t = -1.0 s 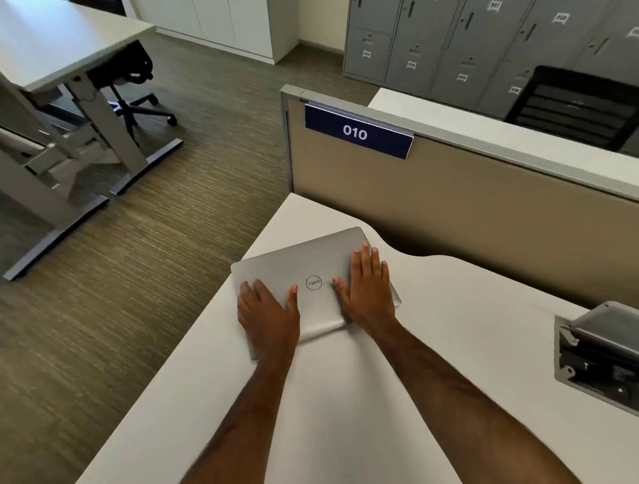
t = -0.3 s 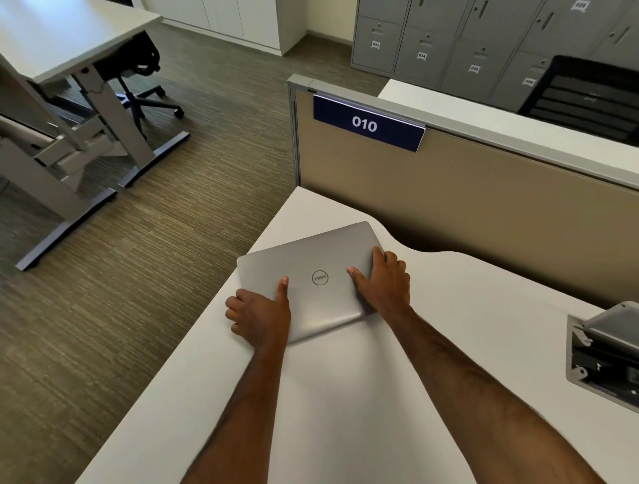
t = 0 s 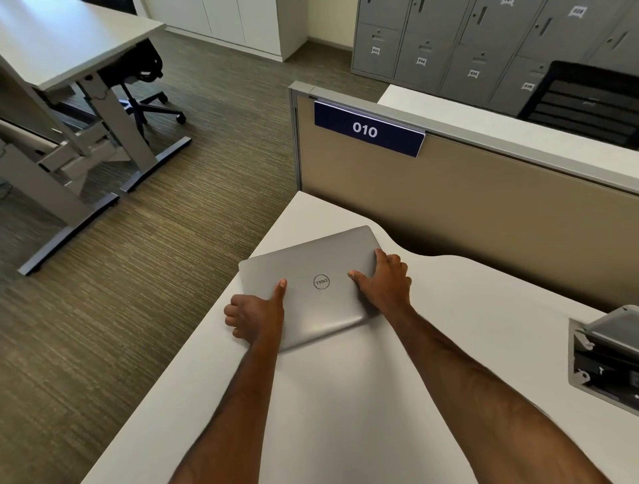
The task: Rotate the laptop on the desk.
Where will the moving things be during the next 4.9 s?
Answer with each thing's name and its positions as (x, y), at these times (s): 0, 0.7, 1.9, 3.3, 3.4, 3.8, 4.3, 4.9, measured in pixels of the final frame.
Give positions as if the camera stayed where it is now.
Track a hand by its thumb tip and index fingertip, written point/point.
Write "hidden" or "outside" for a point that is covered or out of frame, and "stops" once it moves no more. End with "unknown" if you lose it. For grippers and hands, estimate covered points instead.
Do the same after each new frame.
silver Dell laptop: (321, 284) (344, 320) outside outside outside outside outside outside
left hand: (283, 280)/(240, 304) (304, 322)/(266, 343) outside outside outside outside outside outside/(388, 454)
right hand: (351, 271)/(377, 256) (378, 302)/(408, 282) outside/(542, 471) outside/(542, 466) outside/(543, 462) outside/(540, 466) outside outside

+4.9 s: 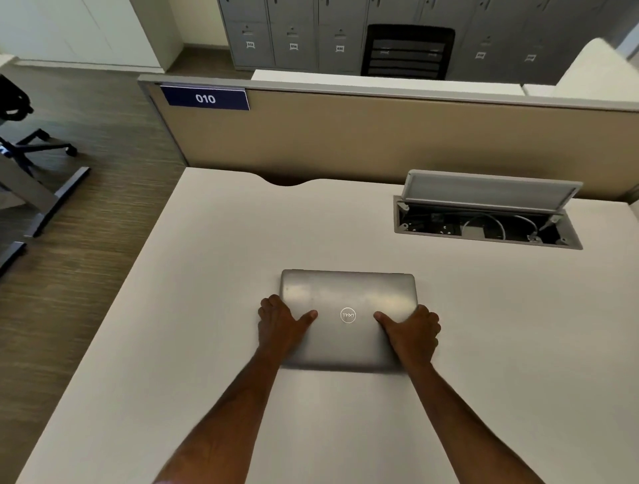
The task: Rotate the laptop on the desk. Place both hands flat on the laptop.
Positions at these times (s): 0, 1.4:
left hand: (316, 312)/(280, 305) (309, 303)/(290, 282)
right hand: (376, 316)/(413, 317) (380, 307)/(411, 293)

